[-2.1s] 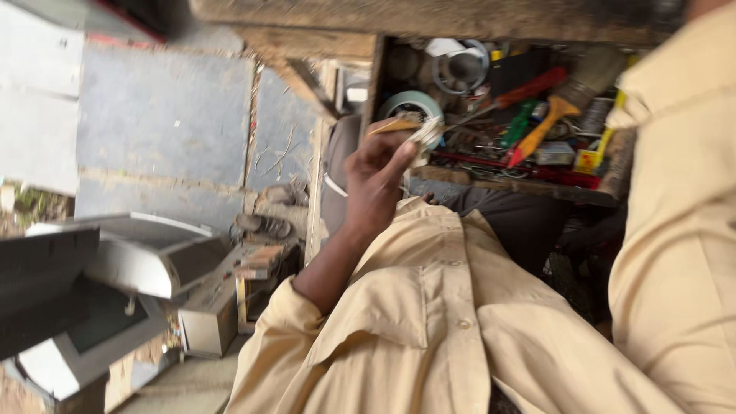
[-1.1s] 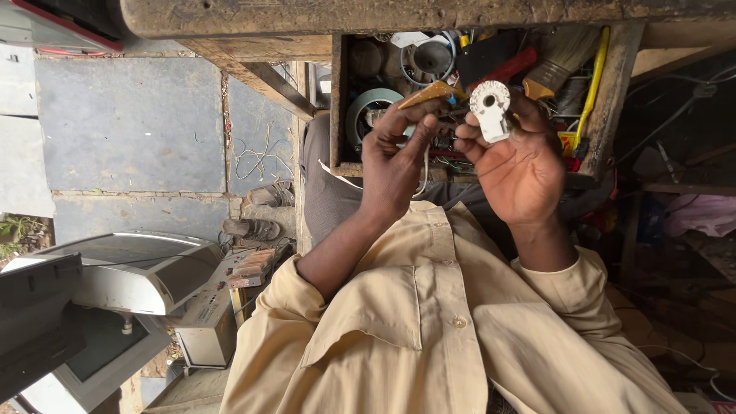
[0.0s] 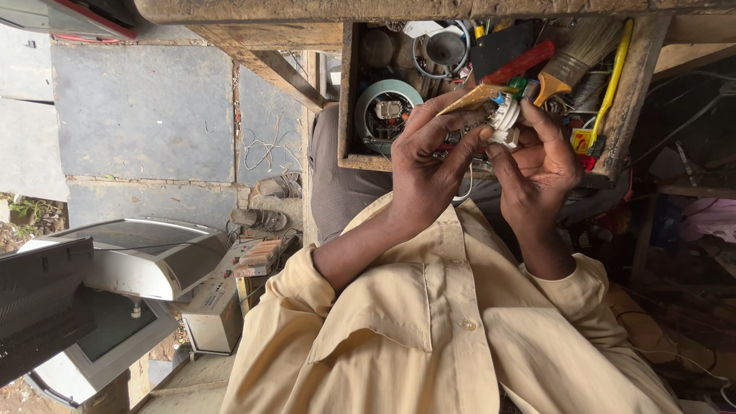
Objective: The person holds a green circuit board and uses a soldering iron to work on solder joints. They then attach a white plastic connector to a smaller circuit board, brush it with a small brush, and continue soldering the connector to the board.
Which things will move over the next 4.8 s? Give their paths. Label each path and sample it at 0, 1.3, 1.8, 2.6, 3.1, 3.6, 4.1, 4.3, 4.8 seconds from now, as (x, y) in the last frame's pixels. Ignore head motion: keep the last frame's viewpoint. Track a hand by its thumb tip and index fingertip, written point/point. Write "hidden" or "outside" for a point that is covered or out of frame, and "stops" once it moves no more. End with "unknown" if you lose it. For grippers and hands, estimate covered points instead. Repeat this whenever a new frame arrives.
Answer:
small orange and green circuit board with white wires: (476, 98) (467, 103) (467, 105) (466, 103) (465, 101) (466, 101) (465, 102) (464, 97) (464, 107)
white round plastic socket connector: (505, 118) (491, 125) (489, 123) (487, 129) (484, 130) (483, 130) (482, 131) (493, 134) (510, 120)
left hand: (489, 134)/(481, 111) (479, 131)/(476, 110) (479, 129)/(476, 108) (474, 132)/(475, 120) (470, 133)/(472, 113) (469, 131)/(471, 112) (459, 128)/(471, 114) (450, 124)/(465, 113) (435, 117)/(403, 66)
right hand: (496, 145)/(526, 100) (477, 146)/(509, 107) (475, 148)/(504, 110) (474, 141)/(497, 115) (474, 143)/(492, 118) (473, 144)/(490, 119) (479, 142)/(491, 125) (484, 145)/(507, 121) (498, 142)/(529, 104)

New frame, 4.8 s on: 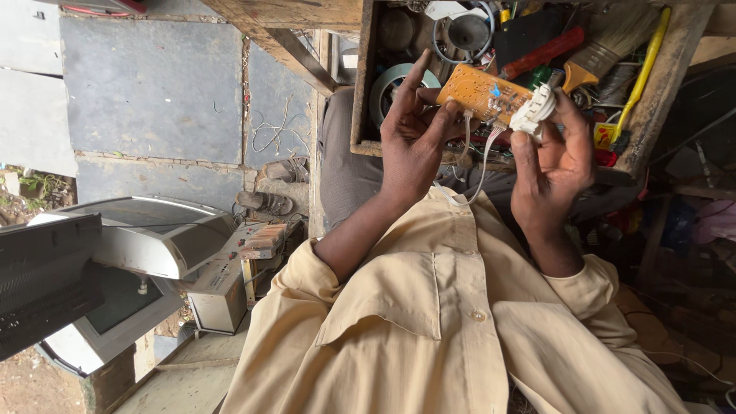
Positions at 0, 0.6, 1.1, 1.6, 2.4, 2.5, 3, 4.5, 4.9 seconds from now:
small orange and green circuit board with white wires: (485, 95) (494, 105) (487, 107) (484, 108) (482, 106) (481, 107) (496, 100) (527, 109) (524, 108)
white round plastic socket connector: (534, 112) (535, 101) (525, 103) (522, 103) (536, 88) (537, 86) (561, 52) (577, 93) (573, 90)
left hand: (454, 105)/(424, 50) (475, 113)/(473, 80) (464, 112)/(471, 91) (461, 111)/(461, 89) (411, 80)/(410, 58) (420, 79)/(447, 76) (453, 97)/(493, 94) (524, 162)/(506, 90) (527, 162)/(502, 92)
right hand: (520, 133)/(555, 94) (524, 122)/(546, 88) (513, 121)/(534, 91) (508, 120)/(530, 87) (527, 109)/(544, 82) (528, 106)/(542, 79) (562, 76)/(583, 46) (580, 120)/(572, 89) (580, 118)/(572, 82)

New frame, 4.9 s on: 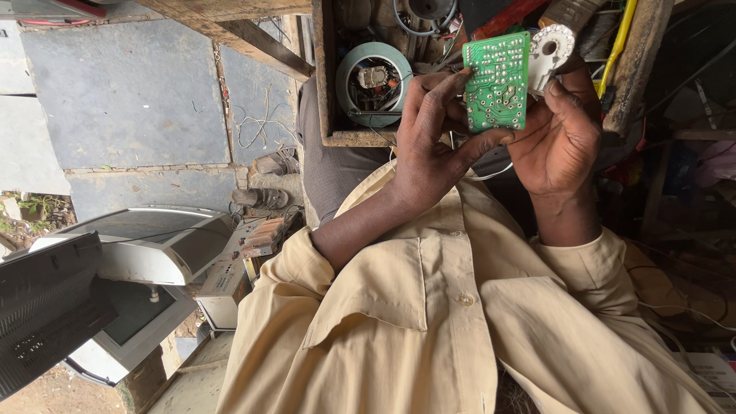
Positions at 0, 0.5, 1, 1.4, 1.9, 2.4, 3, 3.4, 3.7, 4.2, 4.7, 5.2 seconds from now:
small orange and green circuit board with white wires: (497, 82) (493, 71) (478, 66) (476, 63) (479, 67) (504, 72) (500, 68) (483, 67) (489, 69) stops
white round plastic socket connector: (549, 55) (534, 65) (519, 74) (512, 94) (508, 99) (527, 101) (517, 101) (520, 101) (514, 100) (507, 104) stops
left hand: (506, 140)/(469, 69) (495, 135)/(481, 73) (441, 94)/(478, 82) (437, 95)/(477, 79) (447, 110)/(473, 79) (503, 142)/(454, 56) (489, 132)/(470, 72) (457, 115)/(473, 92) (462, 121)/(474, 99) (468, 124)/(480, 99) stops
right hand: (559, 85)/(547, 47) (536, 92)/(545, 56) (519, 104)/(531, 67) (518, 121)/(525, 92) (515, 123)/(521, 94) (531, 123)/(535, 91) (530, 123)/(531, 97) (530, 124)/(530, 98) (522, 125)/(524, 101) (509, 130)/(516, 106) stops

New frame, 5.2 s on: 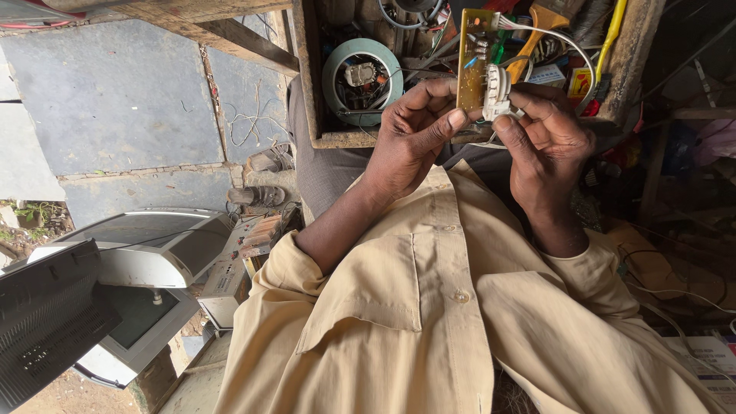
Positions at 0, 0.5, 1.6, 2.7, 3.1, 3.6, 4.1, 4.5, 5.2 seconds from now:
small orange and green circuit board with white wires: (476, 62) (475, 64) (481, 66) (488, 62) (497, 66) (496, 70) (494, 71) stops
left hand: (458, 117)/(466, 93) (458, 118)/(468, 87) (440, 104)/(469, 78) (446, 104)/(474, 78) (494, 137)/(483, 83) (503, 138)/(488, 82) (505, 135)/(486, 81) stops
right hand: (501, 119)/(508, 94) (503, 118)/(506, 92) (513, 119)/(516, 94) (482, 132)/(498, 102) (496, 130)/(513, 78) (497, 131)/(506, 78) (496, 129)/(502, 80) stops

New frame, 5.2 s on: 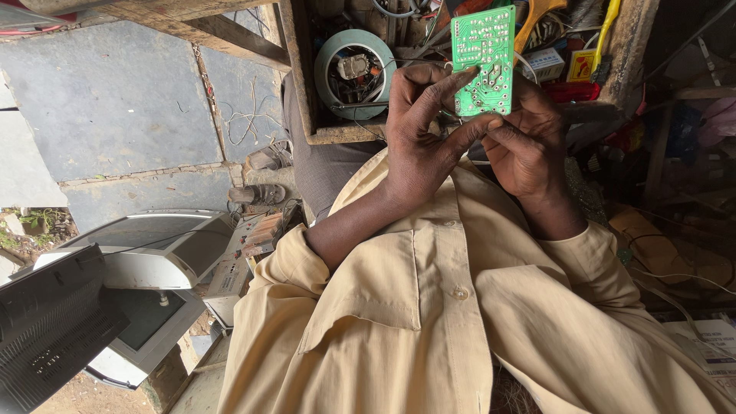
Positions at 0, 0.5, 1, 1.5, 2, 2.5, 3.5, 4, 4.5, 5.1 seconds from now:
small orange and green circuit board with white wires: (483, 61) (483, 65) (483, 63) (485, 59) (493, 50) (489, 55) (495, 57) (497, 59) (500, 62) (504, 69)
white round plastic socket connector: hidden hidden hidden hidden (496, 91) (483, 101) (487, 104) (486, 103) (486, 108) (486, 110)
left hand: (500, 127)/(474, 71) (502, 125)/(470, 73) (501, 124)/(472, 74) (501, 123)/(476, 70) (485, 121)/(480, 79) (449, 92)/(467, 84) (444, 88)/(467, 85) (443, 90)/(466, 90) (446, 94)/(467, 101) (448, 99)/(475, 92)
right hand: (491, 120)/(495, 73) (495, 124)/(498, 81) (496, 125)/(499, 75) (496, 123)/(500, 70) (484, 118)/(504, 66) (472, 124)/(498, 78) (466, 130)/(497, 78) (466, 128)/(493, 82) (470, 129)/(492, 84) (473, 132)/(490, 87)

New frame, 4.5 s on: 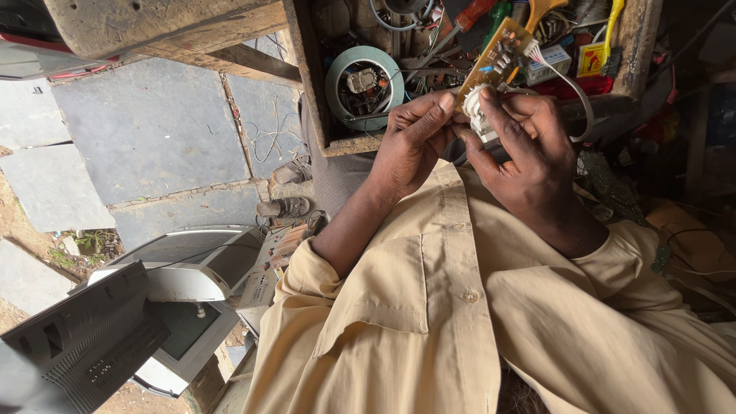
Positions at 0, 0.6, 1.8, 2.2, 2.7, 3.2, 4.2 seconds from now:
small orange and green circuit board with white wires: (492, 67) (496, 72) (490, 85) (479, 93) (471, 85) (475, 88) (487, 99)
white round plastic socket connector: (481, 112) (480, 114) (479, 119) (471, 124) (472, 125) (475, 123) (478, 125)
left hand: (443, 102)/(464, 106) (445, 106)/(471, 96) (456, 130)/(468, 101) (464, 129)/(463, 105) (456, 120)/(458, 98) (464, 124)/(464, 100) (472, 135)/(468, 105)
right hand: (469, 134)/(483, 89) (472, 136)/(481, 92) (480, 128)/(488, 104) (467, 138)/(481, 113) (466, 167)/(535, 124) (472, 156)/(513, 103) (482, 154)/(504, 107)

